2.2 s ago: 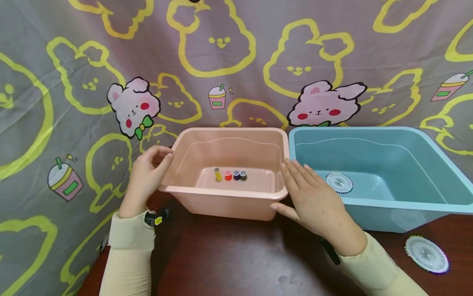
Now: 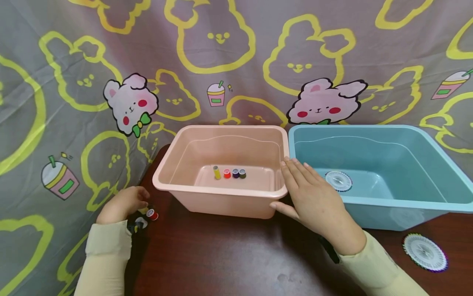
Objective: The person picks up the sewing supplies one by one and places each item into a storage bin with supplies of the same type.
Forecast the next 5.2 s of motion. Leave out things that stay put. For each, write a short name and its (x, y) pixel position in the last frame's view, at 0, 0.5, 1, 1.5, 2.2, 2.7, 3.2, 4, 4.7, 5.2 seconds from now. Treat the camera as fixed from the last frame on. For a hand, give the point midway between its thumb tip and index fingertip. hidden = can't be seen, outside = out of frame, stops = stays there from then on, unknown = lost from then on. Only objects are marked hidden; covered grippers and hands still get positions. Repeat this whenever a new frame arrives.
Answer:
pale yellow thread spool: (143, 210) (143, 210) (143, 210) (143, 208) (143, 203) (144, 197) (148, 185) (151, 171) (144, 156) (148, 145)
left hand: (145, 202) (144, 204) (141, 205) (141, 205) (140, 201) (140, 194) (144, 182) (148, 166) (140, 151) (143, 140)

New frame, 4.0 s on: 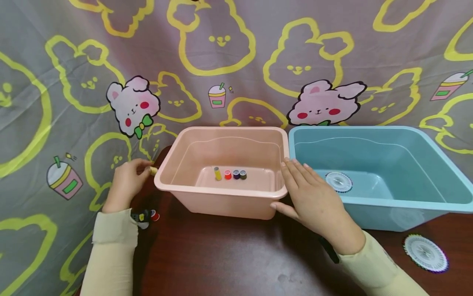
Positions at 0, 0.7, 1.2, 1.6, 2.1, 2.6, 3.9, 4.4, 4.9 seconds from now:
pale yellow thread spool: (153, 171) (145, 156) (150, 145) (170, 139) (198, 142) (220, 146) (248, 152) (252, 155) (254, 159)
left hand: (149, 167) (142, 152) (145, 140) (168, 135) (197, 137) (222, 145) (251, 150) (255, 153) (256, 157)

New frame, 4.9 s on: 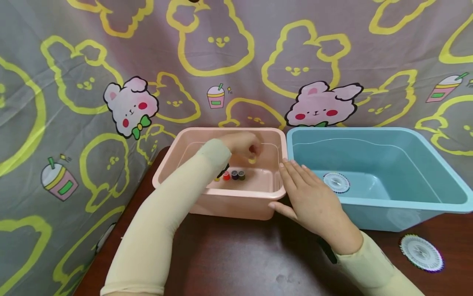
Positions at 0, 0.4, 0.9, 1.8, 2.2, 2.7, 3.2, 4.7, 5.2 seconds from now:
pale yellow thread spool: (252, 160) (250, 166) (250, 171) (247, 175) stops
left hand: (254, 158) (251, 162) (251, 169) (249, 174) (248, 175) (247, 175) (247, 173) (258, 125) (240, 121)

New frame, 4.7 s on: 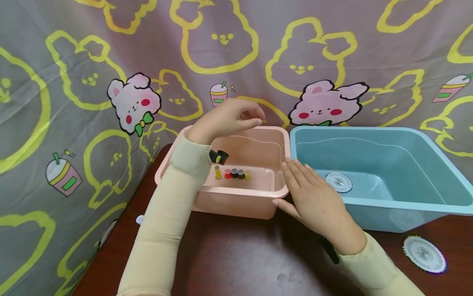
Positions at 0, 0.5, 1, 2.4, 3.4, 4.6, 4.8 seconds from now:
left hand: (262, 124) (244, 119) (210, 127) (160, 155) (151, 196) (151, 213) (151, 213)

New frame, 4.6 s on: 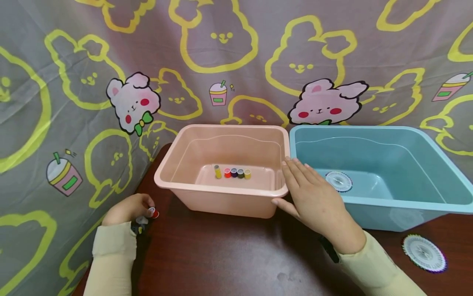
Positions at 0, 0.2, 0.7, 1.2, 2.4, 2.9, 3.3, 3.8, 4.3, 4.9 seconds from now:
red thread spool: (154, 212) (154, 212) (155, 210) (156, 201) (150, 178) (147, 170) (144, 161) (151, 153) (175, 152) (188, 150)
left hand: (151, 213) (151, 213) (151, 211) (154, 200) (148, 175) (144, 166) (142, 157) (149, 149) (172, 147) (186, 145)

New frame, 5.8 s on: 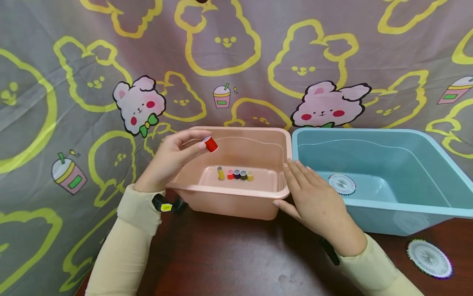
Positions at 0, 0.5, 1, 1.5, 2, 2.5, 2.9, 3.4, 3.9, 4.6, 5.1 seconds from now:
red thread spool: (211, 144) (224, 137) (230, 125) (238, 122) (253, 133) (261, 142) (262, 146) (262, 153) (265, 158) (261, 167) (258, 173)
left hand: (209, 140) (222, 133) (229, 121) (238, 118) (254, 132) (262, 140) (265, 144) (264, 152) (266, 158) (261, 166) (256, 169)

